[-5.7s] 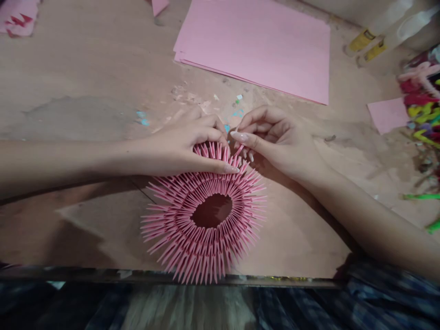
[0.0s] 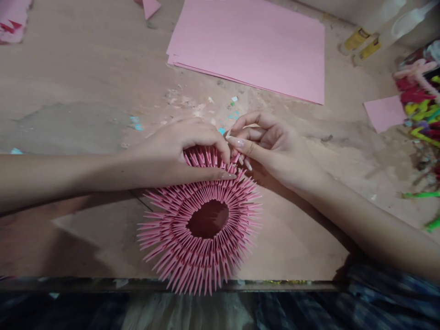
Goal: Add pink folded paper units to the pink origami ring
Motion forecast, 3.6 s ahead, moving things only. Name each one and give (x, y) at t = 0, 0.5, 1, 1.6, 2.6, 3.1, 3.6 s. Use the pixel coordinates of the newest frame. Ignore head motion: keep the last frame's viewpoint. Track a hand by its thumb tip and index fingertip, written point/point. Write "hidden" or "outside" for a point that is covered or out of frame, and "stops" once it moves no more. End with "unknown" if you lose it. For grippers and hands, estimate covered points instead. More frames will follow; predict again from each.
right hand: (215, 147)/(233, 132) (220, 138)/(228, 131) (213, 145)/(225, 136) (220, 136)/(224, 124) (216, 149)/(250, 169) (215, 166)/(240, 172) (224, 164)/(244, 171)

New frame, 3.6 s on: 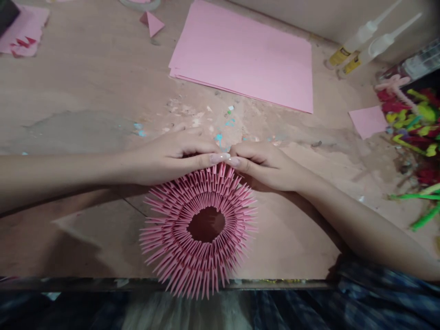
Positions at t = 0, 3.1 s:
pink origami ring: (201, 225) (191, 146)
right hand: (221, 168)/(241, 174) (207, 183)/(214, 70)

